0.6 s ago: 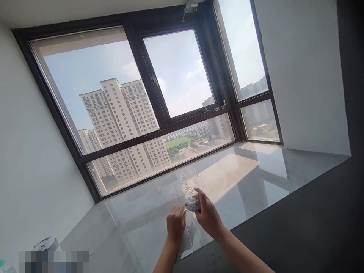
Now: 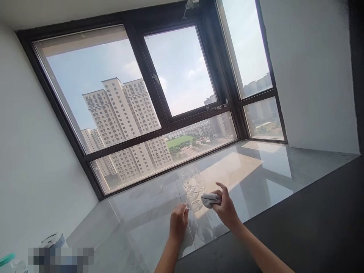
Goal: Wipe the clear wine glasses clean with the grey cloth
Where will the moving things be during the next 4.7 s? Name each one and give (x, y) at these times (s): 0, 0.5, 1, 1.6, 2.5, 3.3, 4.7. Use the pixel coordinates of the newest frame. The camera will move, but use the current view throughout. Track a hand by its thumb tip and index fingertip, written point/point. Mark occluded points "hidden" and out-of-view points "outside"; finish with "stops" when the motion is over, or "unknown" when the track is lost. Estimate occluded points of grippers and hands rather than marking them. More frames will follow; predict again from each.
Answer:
grey cloth: (210, 200) (225, 203) stops
clear wine glass: (195, 202) (188, 194) (189, 192) (180, 193) (161, 196) stops
left hand: (184, 209)/(188, 207) (187, 208)/(190, 207) (195, 207)/(191, 203) (184, 205)/(184, 205) (179, 208)/(179, 202) (178, 219)/(177, 210) (212, 210)/(209, 199)
right hand: (217, 205)/(215, 185) (230, 207)/(226, 194) stops

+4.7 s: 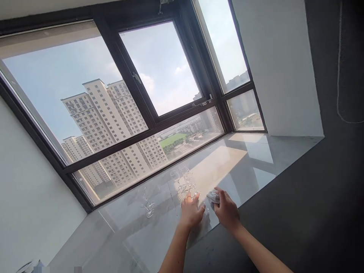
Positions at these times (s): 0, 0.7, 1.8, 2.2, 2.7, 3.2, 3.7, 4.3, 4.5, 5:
clear wine glass: (191, 190) (152, 217) (148, 216) stops
clear wine glass: (178, 182) (178, 182) (178, 181) (165, 191) (162, 193) stops
clear wine glass: (187, 177) (187, 177) (187, 177) (187, 177) (187, 177) (189, 179) (166, 193) (167, 199) stops
left hand: (202, 206)/(199, 196) (163, 241)/(161, 229) (187, 193)/(184, 187) (175, 199)/(170, 197) (176, 201)/(173, 197) (198, 193)/(195, 187) (175, 205)/(171, 201) (172, 208)/(166, 208) (177, 205)/(177, 208) (196, 188)/(193, 182)

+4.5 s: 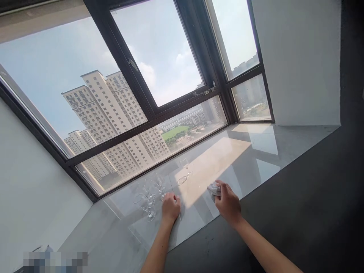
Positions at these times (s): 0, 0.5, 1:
clear wine glass: (186, 166) (186, 166) (173, 191)
left hand: (177, 196)/(177, 199) (196, 179)/(193, 174) (188, 210)/(183, 200)

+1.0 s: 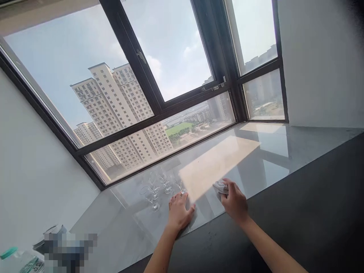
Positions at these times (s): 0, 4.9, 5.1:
grey cloth: (221, 187) (206, 193) (206, 193)
clear wine glass: (180, 185) (159, 193) (161, 196)
left hand: (193, 204)/(188, 195) (172, 202)/(174, 201) (172, 202)/(174, 201)
right hand: (225, 190)/(222, 181) (243, 236)/(237, 225) (214, 202)/(210, 187)

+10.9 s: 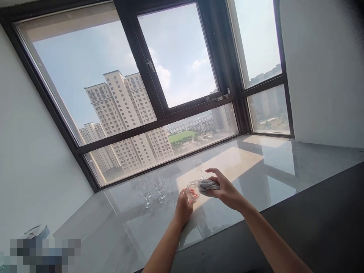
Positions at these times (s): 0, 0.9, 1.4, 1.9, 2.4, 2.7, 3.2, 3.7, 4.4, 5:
grey cloth: (209, 185) (209, 182) (212, 183) (208, 200) (206, 196) (206, 196) (207, 196) (206, 192) (205, 197) (209, 197)
clear wine glass: (146, 198) (146, 198) (146, 198) (146, 198) (146, 198) (140, 197) (141, 195) (188, 196) (202, 196) (201, 197)
clear wine glass: (193, 191) (203, 182) (204, 180) stops
left hand: (193, 198)/(195, 193) (208, 192)/(207, 195) (206, 191)/(207, 191) (150, 198)/(146, 196) (149, 202)/(138, 200) (151, 199)/(142, 197) (146, 200)/(145, 197) (182, 202)/(185, 201) (193, 199)/(197, 197) (197, 202)/(200, 204)
right hand: (208, 190)/(206, 173) (207, 184)/(210, 171) (211, 186)/(212, 172) (214, 203)/(204, 190) (212, 199)/(203, 185) (211, 200)/(202, 185) (214, 200)/(204, 183) (213, 195)/(205, 181) (214, 202)/(203, 180) (206, 201)/(208, 179)

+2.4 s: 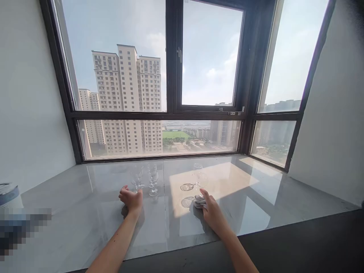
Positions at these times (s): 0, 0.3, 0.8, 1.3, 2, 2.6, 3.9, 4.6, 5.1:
grey cloth: (200, 202) (201, 202) (202, 201) (202, 197) (207, 203) (213, 205) (239, 193) (242, 193) (245, 193)
clear wine glass: (134, 188) (136, 184) (136, 183) (187, 198) (202, 201) (202, 203) (209, 187) (208, 184) (207, 182)
left hand: (139, 190)/(128, 185) (141, 188)/(132, 183) (136, 187)/(136, 185) (177, 201)/(179, 200) (187, 201)/(192, 200) (193, 205)/(194, 208) (209, 201)/(210, 201) (209, 198)/(207, 196) (207, 195)/(206, 194)
right hand: (206, 206)/(200, 190) (205, 206)/(200, 190) (208, 207)/(202, 188) (208, 202)/(203, 187) (214, 211)/(209, 186) (209, 208)/(215, 187) (238, 194)/(244, 181) (240, 194)/(247, 182) (242, 193)/(248, 181)

